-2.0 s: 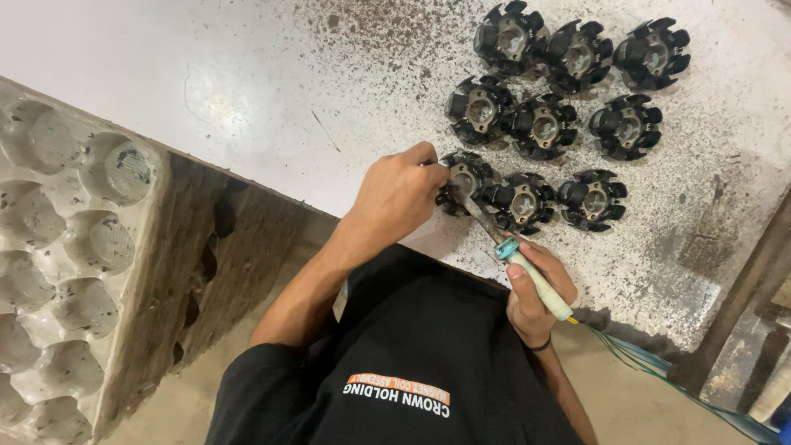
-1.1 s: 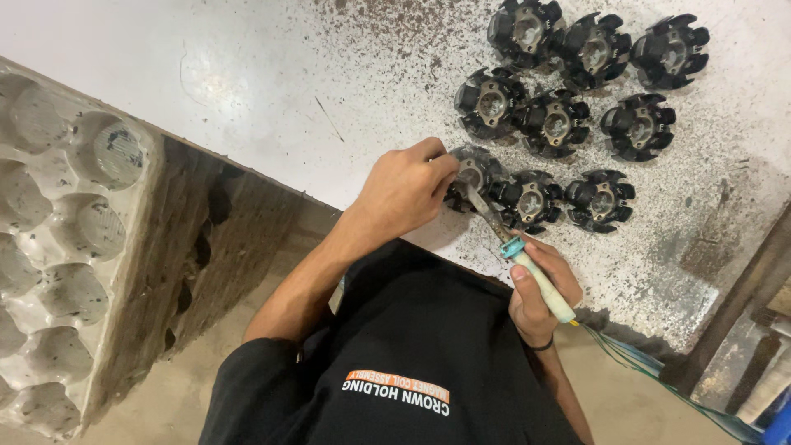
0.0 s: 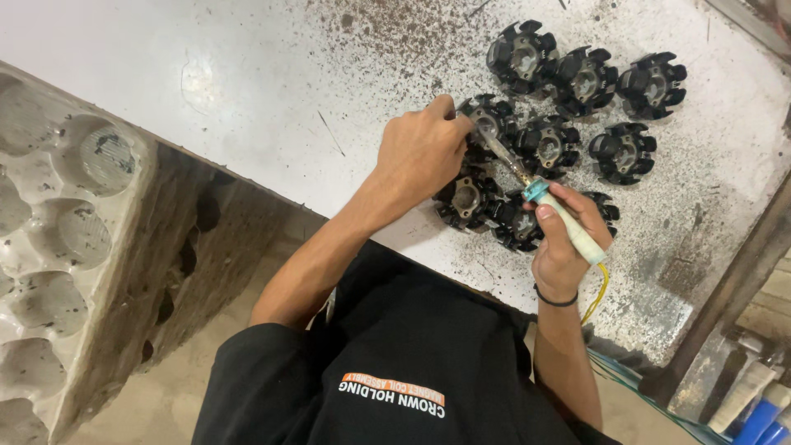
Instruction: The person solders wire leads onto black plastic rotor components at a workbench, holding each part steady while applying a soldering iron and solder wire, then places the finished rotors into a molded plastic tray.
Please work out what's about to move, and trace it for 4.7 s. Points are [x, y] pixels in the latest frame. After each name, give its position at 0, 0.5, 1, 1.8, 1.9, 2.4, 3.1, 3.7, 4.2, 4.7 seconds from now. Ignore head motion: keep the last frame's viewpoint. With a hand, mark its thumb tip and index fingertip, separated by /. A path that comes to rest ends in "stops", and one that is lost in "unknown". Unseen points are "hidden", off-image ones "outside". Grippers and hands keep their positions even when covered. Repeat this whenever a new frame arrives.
soldering iron with white and teal handle: [541, 197] [545, 193] [547, 194] [546, 193] [558, 194] [589, 121] [584, 118] [581, 119] [585, 118] [595, 116]
left hand: [458, 138]/[461, 131] [456, 139]/[456, 135] [454, 134]/[462, 129] [458, 135]/[464, 129] [459, 132]/[467, 123] [536, 5]/outside [490, 46]/[498, 45] [492, 52]/[498, 52] [488, 49]/[499, 51] [503, 40]/[506, 45]
right hand: [547, 207]/[555, 187] [551, 204]/[554, 184] [551, 205]/[556, 185] [550, 207]/[556, 185] [574, 206]/[582, 182] [598, 128]/[602, 109] [589, 130]/[592, 109] [590, 128]/[591, 110] [587, 130]/[591, 108] [613, 129]/[618, 108]

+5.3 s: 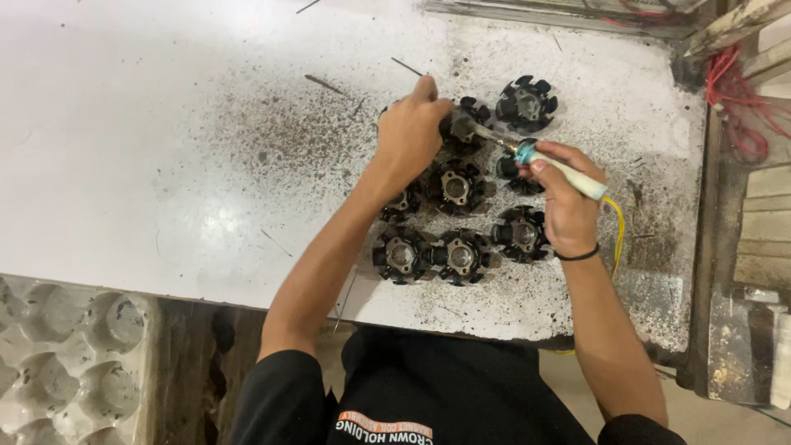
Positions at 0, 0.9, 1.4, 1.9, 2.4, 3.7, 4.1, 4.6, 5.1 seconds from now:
soldering iron with white and teal handle: [533, 156] [527, 163] [527, 164] [528, 162] [556, 186] [528, 224] [525, 229] [529, 226] [552, 234]
thin solder wire: [345, 300] [350, 293] [351, 293] [352, 291] [351, 279] hidden hidden hidden hidden
left hand: [438, 107]/[454, 97] [440, 121]/[451, 120] [440, 120]/[452, 121] [440, 119]/[448, 120] [429, 140]/[433, 135] [430, 197]/[437, 195] [432, 193]/[441, 189] [434, 192]/[439, 189] [431, 187]/[430, 183]
right hand: [539, 163]/[539, 147] [531, 167]/[530, 152] [535, 169]/[535, 153] [535, 169]/[534, 152] [558, 194]/[559, 174] [537, 229]/[534, 212] [535, 233]/[533, 216] [536, 231]/[534, 214] [561, 248]/[561, 226]

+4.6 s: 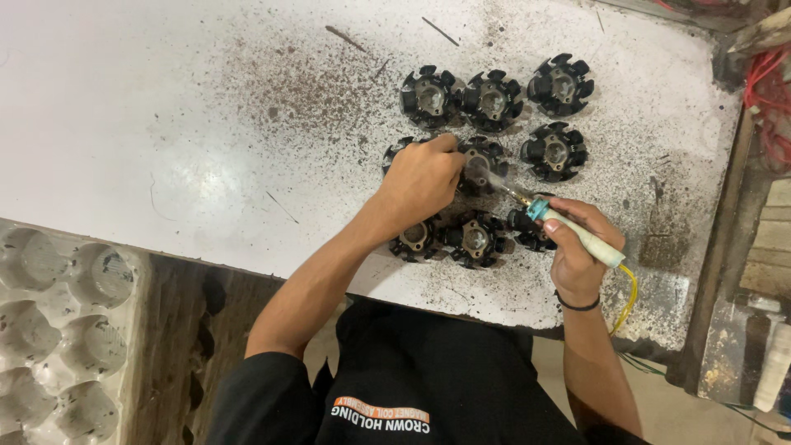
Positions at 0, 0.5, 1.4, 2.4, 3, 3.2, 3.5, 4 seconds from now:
soldering iron with white and teal handle: [545, 214] [569, 225] [528, 299] [523, 302] [524, 305] [564, 302] [602, 290] [579, 287]
left hand: [452, 170]/[456, 167] [450, 164]/[450, 160] [448, 243]/[455, 235] [448, 242]/[456, 235] [453, 241]/[458, 231] [451, 239]/[456, 231] [496, 230]/[524, 217] [508, 225]/[513, 220]
right hand: [552, 220]/[552, 202] [577, 240]/[580, 217] [538, 310]/[538, 287] [534, 316]/[538, 292] [529, 318]/[533, 294] [581, 316]/[585, 297] [614, 305]/[621, 282] [586, 300]/[594, 276]

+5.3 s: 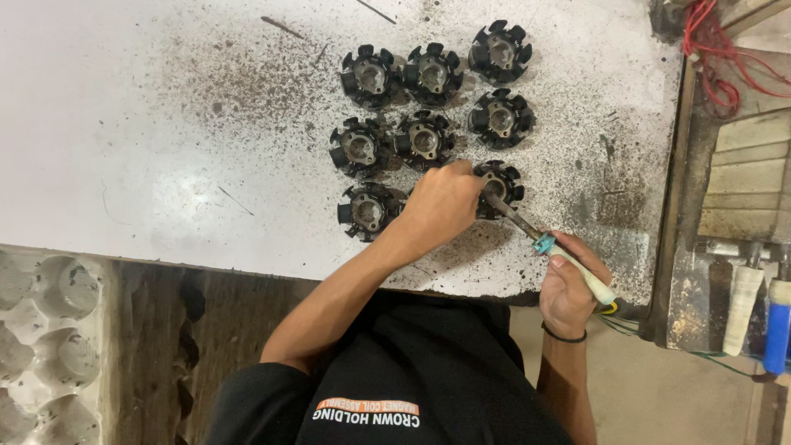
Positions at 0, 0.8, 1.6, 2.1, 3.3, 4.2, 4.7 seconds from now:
soldering iron with white and teal handle: [551, 248] [551, 249] [563, 173] [560, 171] [560, 167] [568, 169] [573, 99]
thin solder wire: hidden hidden [360, 252] [363, 254] [368, 250] [369, 247] [369, 227]
left hand: [469, 194]/[478, 187] [465, 198]/[476, 188] [462, 124]/[472, 119] [468, 123]/[478, 119] [471, 118]/[474, 118] [481, 113]/[478, 109] unknown
right hand: [558, 260]/[563, 236] [560, 262]/[564, 238] [570, 182]/[573, 161] [566, 178]/[570, 156] [567, 175]/[566, 154] [580, 175]/[582, 153] [579, 91]/[583, 69]

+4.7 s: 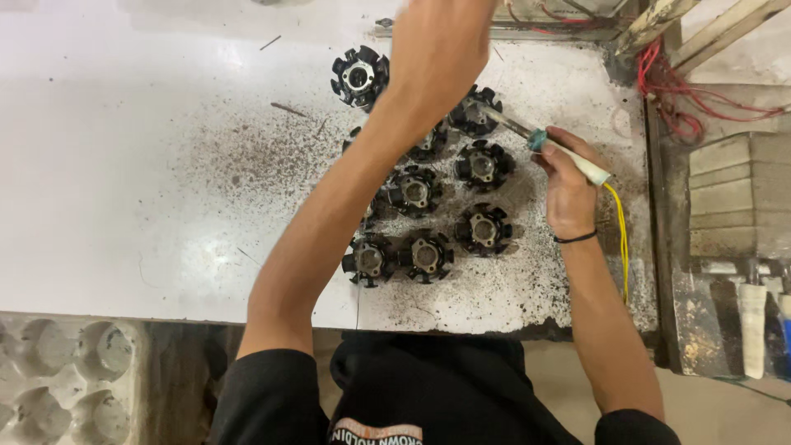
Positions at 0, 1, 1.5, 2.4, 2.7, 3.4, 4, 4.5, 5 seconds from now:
soldering iron with white and teal handle: [544, 143] [528, 152] [526, 156] [530, 153] [527, 153] [542, 151] [551, 155] [558, 153] [564, 154]
thin solder wire: [374, 274] [372, 236] [375, 236] [377, 233] [379, 232] hidden hidden [258, 339] [244, 262]
black plastic rotor: [358, 77] [358, 77] [358, 77] [358, 77] [358, 77] [358, 77] [362, 75] [238, 134] [305, 169]
black plastic rotor: [377, 90] [377, 90] [377, 90] [377, 90] [377, 90] [377, 90] [380, 83] [261, 132] [232, 144]
black plastic rotor: [388, 101] [388, 101] [388, 101] [388, 101] [388, 101] [388, 101] [389, 94] [270, 136] [250, 151]
black plastic rotor: [355, 145] [355, 145] [355, 145] [355, 145] [355, 145] [369, 151] stops
right hand: [547, 136]/[548, 117] [531, 151]/[530, 135] [527, 158]/[528, 141] [528, 157]/[531, 139] [528, 158]/[531, 141] [544, 153]/[547, 137] [556, 152]/[560, 136] [565, 155]/[567, 139] [571, 156]/[574, 141]

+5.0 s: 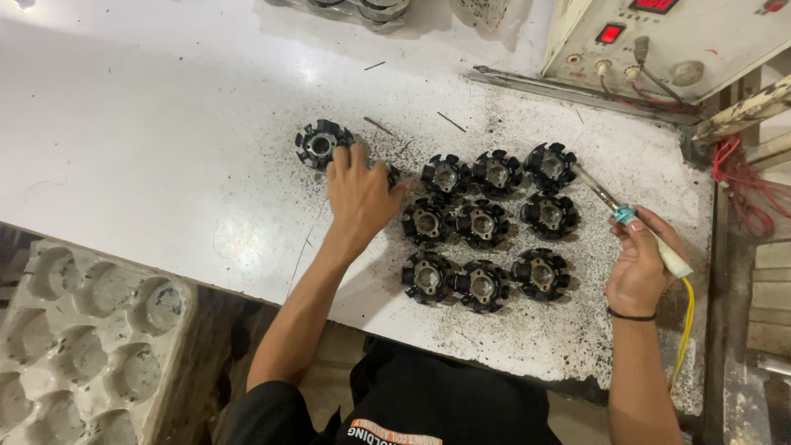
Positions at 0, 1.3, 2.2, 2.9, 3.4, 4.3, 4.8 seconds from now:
thin solder wire: [303, 253] hidden [277, 238] [244, 268] [268, 310] [234, 321] hidden
black plastic rotor: [321, 145] [321, 145] [323, 144] [290, 175] [372, 223] [380, 218] [380, 218]
black plastic rotor: [344, 148] [344, 148] [344, 148] [344, 148] [344, 148] [321, 244] [376, 270]
left hand: [419, 188]/[387, 180] [421, 173]/[436, 156] [350, 169]/[332, 151] [323, 200]/[307, 186] [374, 256]/[365, 212] [337, 281]/[326, 250] [359, 278]/[360, 256]
right hand: [636, 224]/[641, 210] [640, 226]/[642, 212] [643, 226]/[644, 211] [650, 227]/[651, 214] stops

